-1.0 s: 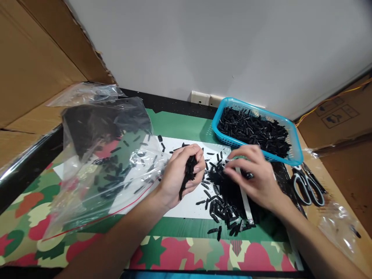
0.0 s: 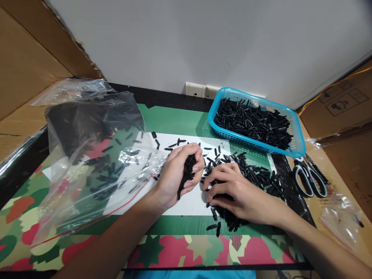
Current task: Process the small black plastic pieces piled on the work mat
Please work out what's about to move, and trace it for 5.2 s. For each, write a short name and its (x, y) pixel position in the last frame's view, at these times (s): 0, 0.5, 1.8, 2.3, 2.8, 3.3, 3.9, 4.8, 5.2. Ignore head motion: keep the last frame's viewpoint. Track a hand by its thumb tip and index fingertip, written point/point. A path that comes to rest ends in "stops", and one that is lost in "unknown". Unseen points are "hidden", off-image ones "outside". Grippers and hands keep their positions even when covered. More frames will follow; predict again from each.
handful of black plastic pieces: (188, 171) (196, 181) (202, 184) (206, 186) (207, 186) (207, 187) (206, 187) (203, 188) (205, 191)
left hand: (202, 145)/(197, 159) (209, 156)/(206, 166) (218, 155)/(214, 175) (222, 158)/(214, 177) (224, 159)/(213, 178) (224, 161)/(212, 180) (221, 158)/(211, 179) (219, 159)/(212, 179) (222, 161)/(214, 181)
right hand: (209, 198)/(209, 206) (210, 207)/(209, 212) (229, 162)/(230, 165) (221, 166)/(226, 165) (224, 168)/(226, 164) (222, 171)/(227, 167) (223, 165)/(222, 165) (259, 156)/(253, 152) (243, 146)/(238, 135)

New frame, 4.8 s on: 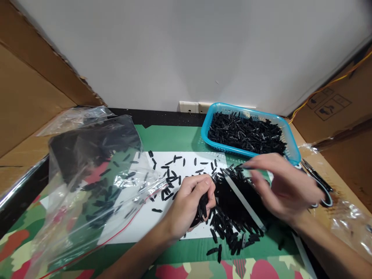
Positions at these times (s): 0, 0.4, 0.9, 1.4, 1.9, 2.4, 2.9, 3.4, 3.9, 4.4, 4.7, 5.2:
small black plastic piece: hidden hidden hidden (217, 192) (218, 181) (219, 182) (222, 186) (221, 182) (222, 182) hidden hidden hidden
left hand: (215, 176)/(210, 197) (218, 178)/(213, 199) (216, 174)/(212, 198) (216, 173)/(212, 193) (216, 175)/(211, 194) (219, 177)/(212, 197) (223, 185)/(213, 203) (217, 179)/(211, 198) (218, 179)/(211, 198) (218, 175)/(211, 195) (215, 172)/(212, 193) (215, 175)/(210, 196)
right hand: (253, 170)/(246, 168) (239, 159)/(233, 149) (219, 211)/(206, 211) (225, 197)/(216, 195) (224, 182)/(218, 187) (223, 181)/(220, 191) (223, 183)/(224, 198) (225, 181)/(222, 188) (229, 185)/(224, 186) (267, 136)/(264, 133) (240, 165)/(237, 170) (220, 203)/(208, 200)

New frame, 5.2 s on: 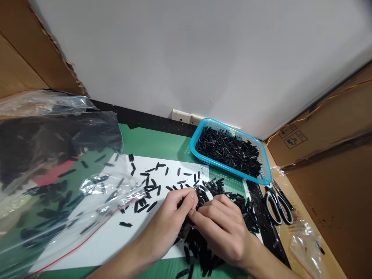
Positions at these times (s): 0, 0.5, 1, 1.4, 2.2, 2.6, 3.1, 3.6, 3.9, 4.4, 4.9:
handful of black plastic pieces: (185, 219) (183, 222) (182, 223) (180, 222) (181, 210) (182, 212) (182, 207) (191, 198) (186, 204) (187, 203) (186, 207)
small black plastic piece: hidden (195, 204) (198, 203) (202, 197) (200, 202) (203, 204) (203, 194) (210, 185) (205, 190) hidden hidden
left hand: (199, 190)/(190, 212) (201, 187)/(192, 209) (202, 188)/(192, 209) (199, 185)/(188, 216) (198, 196)/(186, 218) (200, 199)/(196, 221) (199, 196)/(190, 217) (208, 187)/(202, 207) (202, 190)/(196, 212) (207, 187)/(194, 209) (205, 192)/(193, 216)
right hand: (200, 220)/(188, 217) (202, 209)/(196, 208) (207, 214)/(201, 211) (208, 201)/(208, 198) (200, 214)/(205, 206) (202, 214)/(205, 207) (206, 202)/(205, 193) (216, 186)/(212, 184) (212, 193)/(207, 189) (225, 189)/(218, 183) (221, 190)/(216, 180)

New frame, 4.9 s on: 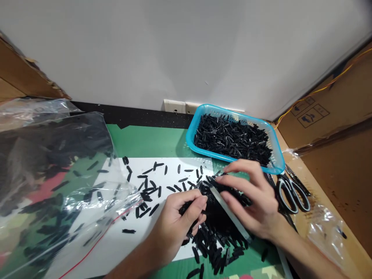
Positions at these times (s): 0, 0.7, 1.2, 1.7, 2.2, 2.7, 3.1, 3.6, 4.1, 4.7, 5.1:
right hand: (226, 189)/(218, 180) (212, 196)/(210, 195) (211, 199)/(210, 200) (214, 196)/(211, 190) (215, 196)/(212, 188) (216, 199)/(211, 190) (216, 203)/(210, 192) (259, 158)/(261, 144) (214, 200)/(211, 202) (208, 199)/(204, 195) (210, 201)/(206, 193)

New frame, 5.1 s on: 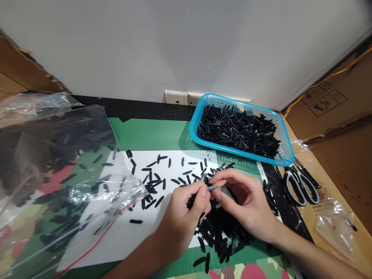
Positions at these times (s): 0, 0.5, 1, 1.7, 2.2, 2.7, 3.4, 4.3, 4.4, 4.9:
small black plastic piece: (212, 188) (212, 186) (264, 133) hidden hidden hidden hidden hidden hidden hidden
small black plastic piece: hidden hidden hidden hidden (204, 208) (211, 189) (211, 189) (210, 188) (210, 188) (254, 142)
left hand: (209, 184)/(201, 214) (211, 187)/(204, 208) (207, 182)/(203, 208) (204, 178)/(203, 207) (201, 176)/(202, 203) (208, 181)/(203, 207) (212, 185)/(204, 208) (209, 182)/(203, 207) (209, 183)/(203, 207) (208, 180)/(204, 200)
right hand: (214, 193)/(210, 185) (212, 191)/(211, 189) (270, 137)/(270, 136) (214, 209)/(198, 217) (222, 211)/(208, 214) (221, 192)/(216, 193) (215, 189)/(212, 194) (216, 186)/(213, 194) (216, 186)/(213, 195) (255, 149)/(253, 146)

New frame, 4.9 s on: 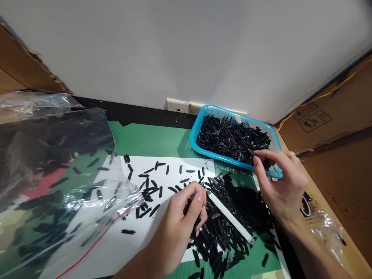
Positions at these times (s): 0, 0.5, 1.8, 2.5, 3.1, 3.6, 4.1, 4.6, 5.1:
left hand: (207, 189)/(202, 209) (205, 186)/(201, 205) (210, 194)/(204, 218) (211, 194)/(203, 216) (213, 198)/(207, 218) (212, 193)/(205, 217) (201, 185)/(202, 207) (202, 183)/(200, 206) (203, 183)/(202, 205)
right hand: (253, 160)/(251, 157) (202, 225)/(195, 221) (210, 204)/(212, 203) (210, 203)/(213, 203) (208, 205)/(214, 207) (215, 197)/(214, 205) (231, 183)/(225, 180) (209, 244)/(193, 240) (215, 247)/(194, 237)

